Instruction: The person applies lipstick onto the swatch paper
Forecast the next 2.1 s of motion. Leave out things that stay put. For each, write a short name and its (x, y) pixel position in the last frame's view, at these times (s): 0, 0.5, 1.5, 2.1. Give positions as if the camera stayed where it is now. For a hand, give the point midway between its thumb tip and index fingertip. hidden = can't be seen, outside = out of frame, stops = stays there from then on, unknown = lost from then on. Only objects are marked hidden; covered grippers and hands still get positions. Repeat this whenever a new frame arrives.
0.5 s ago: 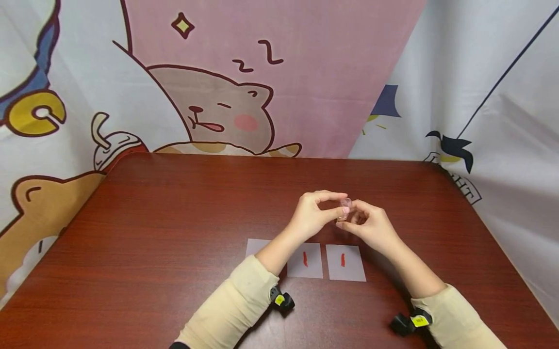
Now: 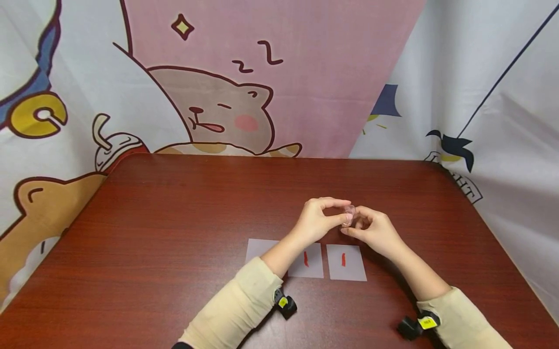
left hand: (356, 211) (358, 214) (358, 217) (344, 215)

